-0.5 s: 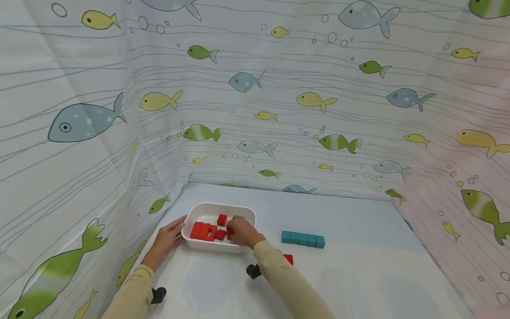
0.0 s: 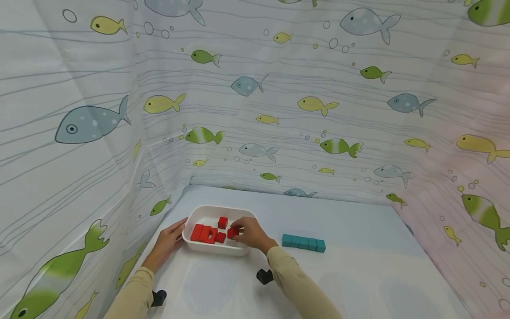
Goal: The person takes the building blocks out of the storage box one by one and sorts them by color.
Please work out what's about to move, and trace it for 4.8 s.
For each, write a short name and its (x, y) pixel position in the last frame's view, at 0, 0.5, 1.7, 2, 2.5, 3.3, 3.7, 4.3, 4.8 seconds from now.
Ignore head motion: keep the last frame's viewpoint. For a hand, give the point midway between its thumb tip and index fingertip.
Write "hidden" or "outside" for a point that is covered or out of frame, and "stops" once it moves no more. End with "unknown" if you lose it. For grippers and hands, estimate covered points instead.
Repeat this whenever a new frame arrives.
red cube: (233, 233) (251, 231) (300, 261) (298, 265) stops
right hand: (226, 234) (246, 231) (295, 262) (294, 266) (291, 265) (286, 263) (268, 242) (224, 220) (218, 220)

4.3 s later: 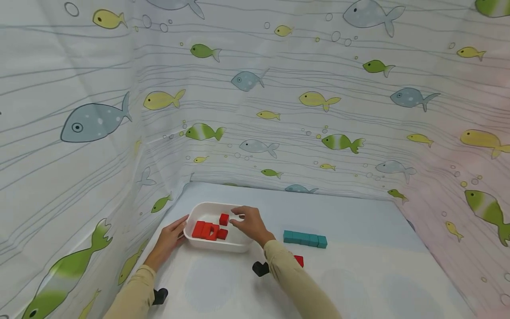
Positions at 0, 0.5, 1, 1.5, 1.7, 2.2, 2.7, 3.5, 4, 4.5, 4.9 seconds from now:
red cube: (224, 219) (224, 219) (224, 219) (225, 219) (227, 217) (238, 223) (278, 237) (308, 258) (310, 262) stops
right hand: (225, 217) (219, 218) (220, 218) (222, 219) (222, 218) (234, 224) (275, 239) (305, 261) (307, 265) stops

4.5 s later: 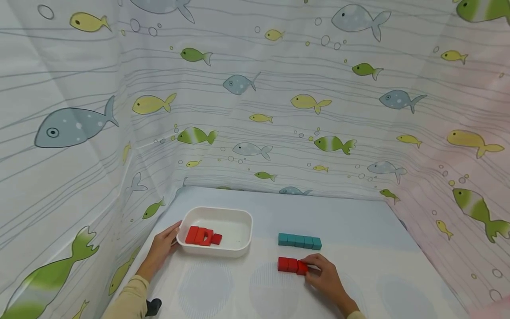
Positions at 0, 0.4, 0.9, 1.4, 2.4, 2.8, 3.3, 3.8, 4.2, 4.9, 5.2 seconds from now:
red arch block: (208, 237) (208, 237) (208, 237) (208, 237) (207, 237) (209, 236) (219, 232) (252, 235) (279, 243) (311, 255) (313, 263)
right hand: (298, 270) (298, 268) (294, 252) (235, 236) (202, 238) (201, 238) (210, 231) (242, 236) (272, 243) (300, 256) (303, 265)

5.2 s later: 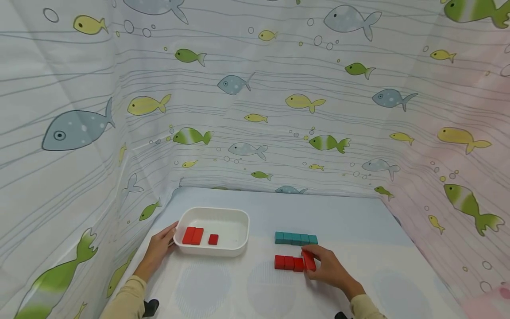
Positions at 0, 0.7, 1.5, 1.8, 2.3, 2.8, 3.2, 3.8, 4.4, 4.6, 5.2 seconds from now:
small flat red square block: (213, 239) (213, 239) (213, 239) (213, 239) (213, 239) (213, 239) (214, 239) (214, 236) (224, 226) (237, 224) (273, 234)
right hand: (299, 262) (298, 264) (294, 259) (281, 245) (237, 234) (212, 235) (208, 237) (209, 237) (221, 227) (234, 225) (271, 235)

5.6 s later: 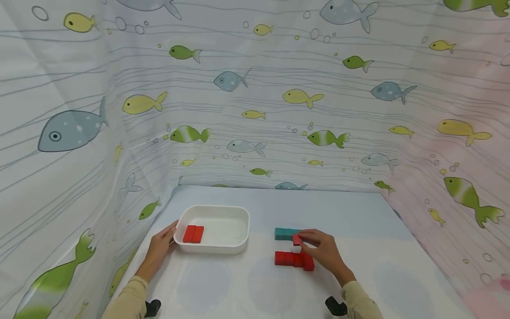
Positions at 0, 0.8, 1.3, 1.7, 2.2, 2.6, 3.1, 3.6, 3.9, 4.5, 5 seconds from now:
small flat red square block: (297, 239) (316, 256) (317, 259) stops
right hand: (295, 240) (315, 258) (316, 260) (315, 263) (314, 259) (296, 239) (234, 230) (198, 230) (194, 233) (194, 235) (196, 231)

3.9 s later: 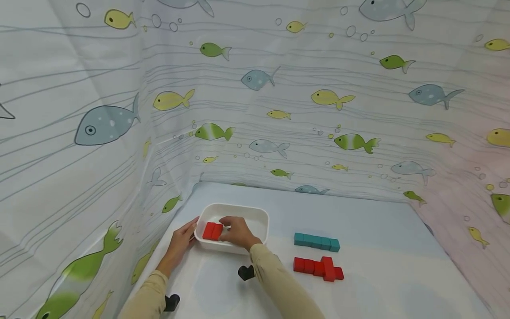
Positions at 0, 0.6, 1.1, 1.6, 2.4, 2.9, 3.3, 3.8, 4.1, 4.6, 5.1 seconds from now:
red rectangular block: (217, 232) (217, 231) (220, 228) (245, 230) (290, 262) (299, 279) (300, 287) stops
right hand: (213, 231) (214, 233) (216, 229) (241, 232) (288, 264) (297, 281) (296, 288) stops

